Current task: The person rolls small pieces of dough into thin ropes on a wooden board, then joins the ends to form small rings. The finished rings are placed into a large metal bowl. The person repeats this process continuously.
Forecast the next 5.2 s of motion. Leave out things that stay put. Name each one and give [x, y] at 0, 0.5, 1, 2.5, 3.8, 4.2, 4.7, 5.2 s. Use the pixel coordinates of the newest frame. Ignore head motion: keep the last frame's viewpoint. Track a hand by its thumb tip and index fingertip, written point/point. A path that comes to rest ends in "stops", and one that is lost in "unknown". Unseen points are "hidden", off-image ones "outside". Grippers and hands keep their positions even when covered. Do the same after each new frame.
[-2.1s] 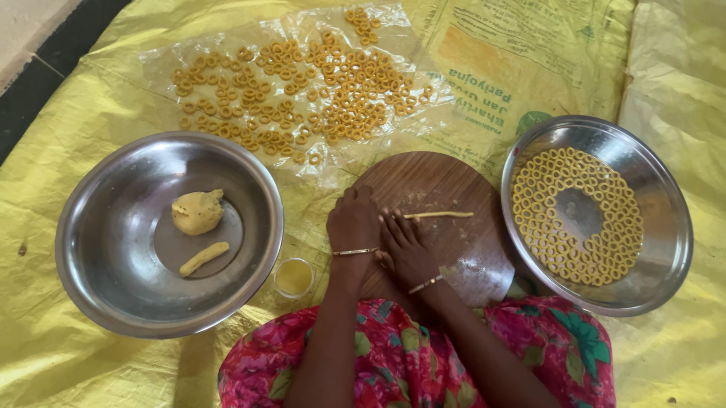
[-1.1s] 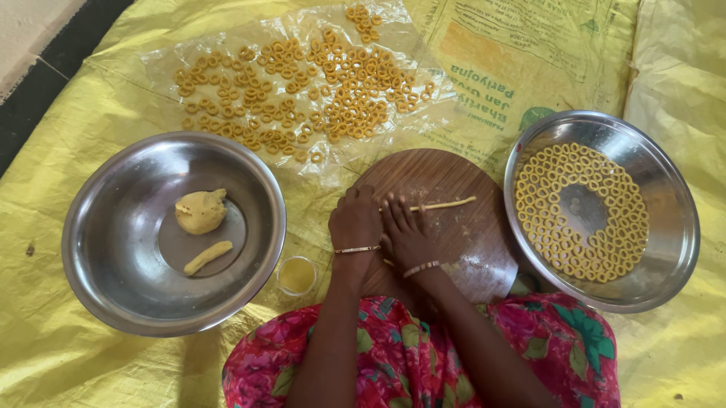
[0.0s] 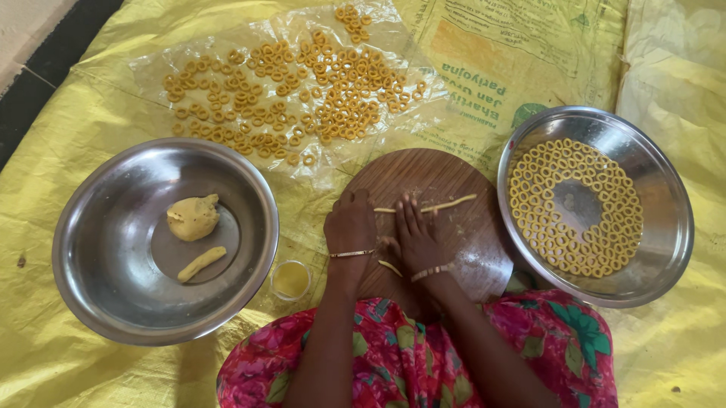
thin dough rope: [422, 210] [426, 207] [424, 203] [433, 209] [445, 223] [443, 220] [405, 222] [411, 223]
left hand: [371, 202]/[366, 197] [371, 204]/[366, 198] [369, 207]/[366, 199] [372, 211]/[368, 205] [401, 219]/[400, 208] [394, 215]/[396, 204] [360, 215]/[360, 205] [354, 209]/[355, 204]
right hand: [385, 238]/[400, 204] [391, 229]/[406, 196] [399, 217]/[416, 186] [419, 228]/[441, 197] [491, 220]/[488, 212] [492, 221]/[491, 211] [435, 235]/[441, 210] [411, 257]/[430, 221]

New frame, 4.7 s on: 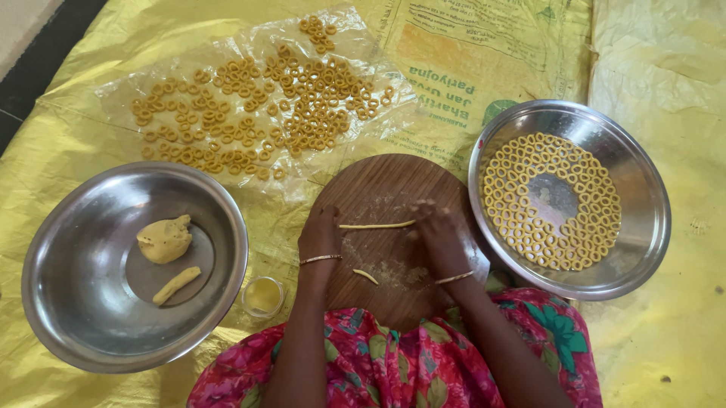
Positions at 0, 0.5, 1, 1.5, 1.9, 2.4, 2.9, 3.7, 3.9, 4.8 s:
thin dough rope: [383, 226] [390, 227] [391, 225] [388, 219] [390, 230] [402, 222] [406, 222] [381, 234] [383, 235] [373, 232]
left hand: [338, 223]/[337, 213] [331, 217]/[333, 212] [334, 218]/[333, 211] [338, 216]/[334, 211] [338, 217]/[335, 211] [338, 220]/[335, 214] [355, 226]/[355, 223] [380, 235]/[380, 230] [387, 236]/[387, 229] [395, 246]/[393, 242]
right hand: [415, 236]/[419, 211] [393, 260]/[410, 222] [405, 255]/[421, 219] [416, 232]/[433, 197] [422, 250]/[440, 215] [464, 220]/[460, 206] [457, 223]/[456, 218] [410, 256]/[400, 247] [412, 247]/[410, 240] [406, 251]/[401, 244]

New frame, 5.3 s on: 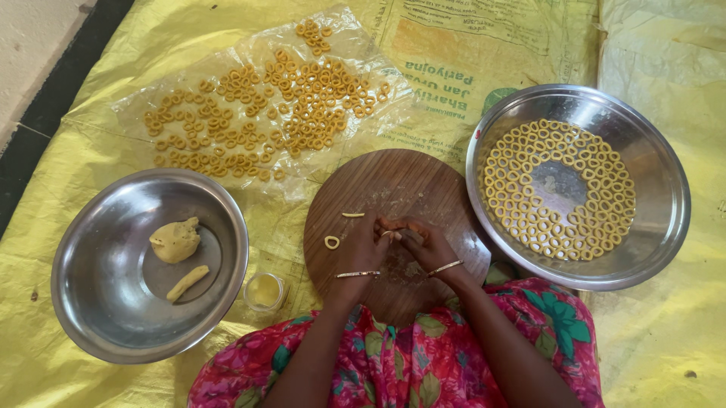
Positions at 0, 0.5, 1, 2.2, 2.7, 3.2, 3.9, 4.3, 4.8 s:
thin dough rope: [362, 215] [378, 220] [371, 216] [369, 214] [373, 219] [363, 216] [357, 215] [358, 215] [384, 227]
left hand: [392, 235]/[381, 227] [380, 221]/[378, 218] [390, 227]/[389, 228] [366, 221]/[372, 224] [378, 221]/[376, 216] [386, 227]/[386, 222] [386, 235]/[374, 224] [382, 233]/[377, 230] [377, 222]/[377, 218]
right hand: [395, 237]/[389, 225] [402, 230]/[397, 221] [400, 230]/[397, 224] [390, 243]/[391, 234] [398, 227]/[397, 221] [393, 230]/[392, 224] [391, 237]/[384, 226] [390, 234]/[386, 227] [401, 223]/[398, 215]

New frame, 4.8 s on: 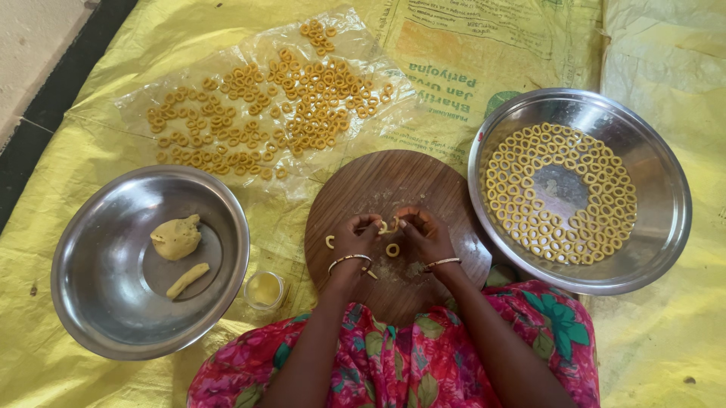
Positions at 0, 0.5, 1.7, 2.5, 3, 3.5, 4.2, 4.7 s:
right hand: [403, 224]/[400, 216] [400, 226]/[396, 221] [405, 222]/[402, 213] [392, 238]/[389, 228] [401, 227]/[401, 216] [399, 228]/[400, 222] [396, 231]/[391, 222] [402, 226]/[397, 221]

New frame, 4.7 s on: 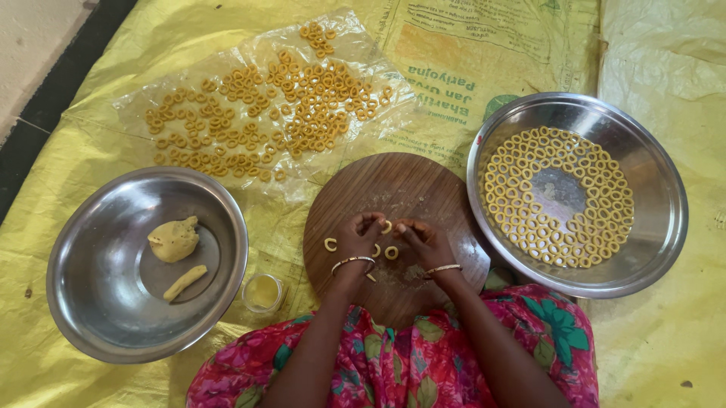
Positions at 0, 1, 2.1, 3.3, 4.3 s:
thin dough rope: [391, 227] [395, 229] [423, 214] [396, 218] hidden
small dough ring: hidden [387, 229] [373, 219] [361, 223] hidden
left hand: [383, 219]/[382, 216] [388, 225]/[386, 218] [369, 208]/[368, 208] [382, 218]/[392, 222] [391, 220]/[392, 220]
right hand: [402, 229]/[396, 223] [399, 231]/[395, 229] [424, 217]/[422, 208] [410, 224]/[407, 216] [405, 230]/[401, 223]

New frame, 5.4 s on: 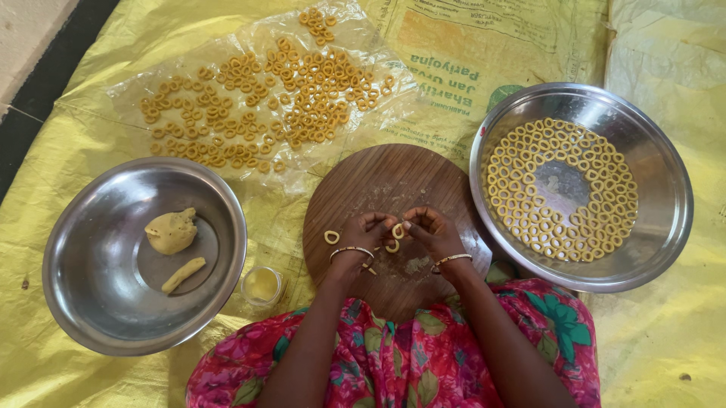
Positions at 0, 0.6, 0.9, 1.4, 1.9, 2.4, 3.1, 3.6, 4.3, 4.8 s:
small dough ring: [399, 230] [397, 224] [394, 224] [394, 223] [397, 222] [393, 225] [526, 182] [543, 169] [545, 170] hidden
left hand: [391, 220]/[394, 221] [392, 218]/[391, 215] [393, 219]/[394, 214] [392, 218]/[395, 214] [389, 217]/[392, 215] [385, 222]/[381, 214] [378, 216]/[377, 210] [382, 225]/[384, 222] [391, 226]/[393, 224] [389, 227]/[391, 224]
right hand: [406, 225]/[406, 219] [405, 224]/[402, 218] [402, 225]/[400, 221] [403, 225]/[400, 220] [407, 222]/[401, 217] [406, 223]/[400, 217] [514, 172]/[520, 163] [547, 171]/[551, 169] stops

